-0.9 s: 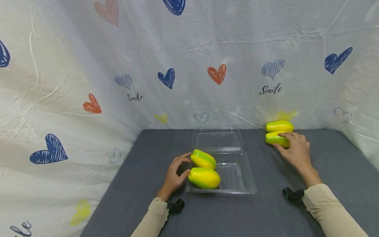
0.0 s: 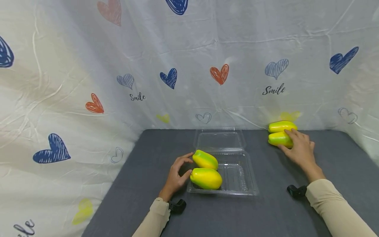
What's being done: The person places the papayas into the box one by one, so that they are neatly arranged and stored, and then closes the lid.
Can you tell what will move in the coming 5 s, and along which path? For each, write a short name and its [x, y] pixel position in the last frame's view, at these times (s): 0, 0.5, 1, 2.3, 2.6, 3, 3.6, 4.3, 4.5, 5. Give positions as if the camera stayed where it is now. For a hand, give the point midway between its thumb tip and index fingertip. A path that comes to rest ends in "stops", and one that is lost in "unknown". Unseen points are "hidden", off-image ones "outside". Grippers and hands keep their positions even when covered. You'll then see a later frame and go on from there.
yellow-green papaya: [282, 139] [282, 139] [282, 140] [275, 142] [275, 143] [273, 144] [269, 144] [263, 144] [262, 144] [259, 145]
right hand: [281, 137] [282, 135] [282, 138] [274, 140] [274, 141] [272, 142] [267, 142] [261, 143] stops

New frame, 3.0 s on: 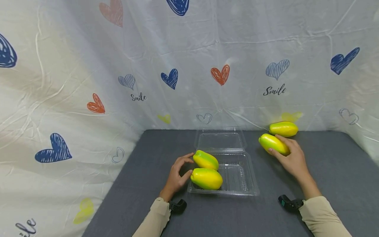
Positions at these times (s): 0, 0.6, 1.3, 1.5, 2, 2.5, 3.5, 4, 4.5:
yellow-green papaya: [274, 145] [269, 145] [264, 145] [263, 144] [260, 145] [256, 146] [247, 150] [244, 151] [241, 153]
right hand: [272, 143] [268, 143] [261, 144] [261, 143] [259, 144] [254, 145] [246, 148] [242, 150] [239, 152]

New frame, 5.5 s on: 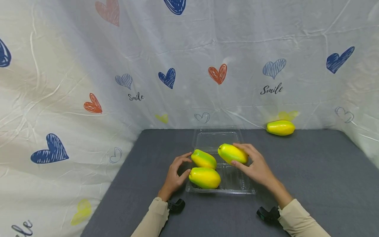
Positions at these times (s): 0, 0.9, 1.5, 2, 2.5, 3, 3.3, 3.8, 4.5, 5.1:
yellow-green papaya: [233, 155] [230, 157] [229, 158] [228, 159] [228, 161] stops
right hand: [232, 154] [229, 157] [228, 157] [225, 159] [226, 161] [226, 160] [226, 160] [225, 160] [225, 160] [229, 155]

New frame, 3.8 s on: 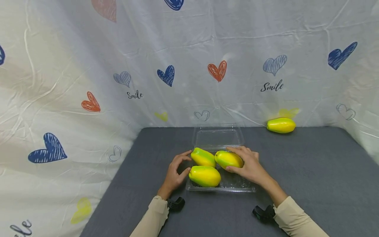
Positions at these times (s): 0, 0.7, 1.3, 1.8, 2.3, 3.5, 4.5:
right hand: [225, 158] [225, 158] [229, 153] [234, 150] [238, 147] [250, 143] [258, 140]

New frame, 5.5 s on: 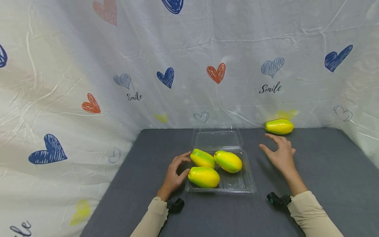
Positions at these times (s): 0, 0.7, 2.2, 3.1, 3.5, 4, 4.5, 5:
right hand: [263, 140] [269, 138] [281, 126] [280, 123] [279, 125] [277, 126] stops

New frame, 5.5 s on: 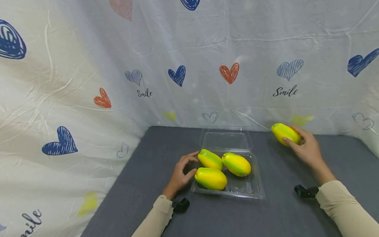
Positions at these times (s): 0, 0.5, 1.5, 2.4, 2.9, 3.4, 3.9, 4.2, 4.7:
yellow-green papaya: [286, 135] [277, 140] [273, 144] [266, 145] [261, 147] [254, 153] [250, 157] [249, 159] [246, 163]
right hand: [287, 132] [280, 139] [274, 142] [268, 144] [264, 146] [256, 151] [251, 155] [250, 156] [246, 160]

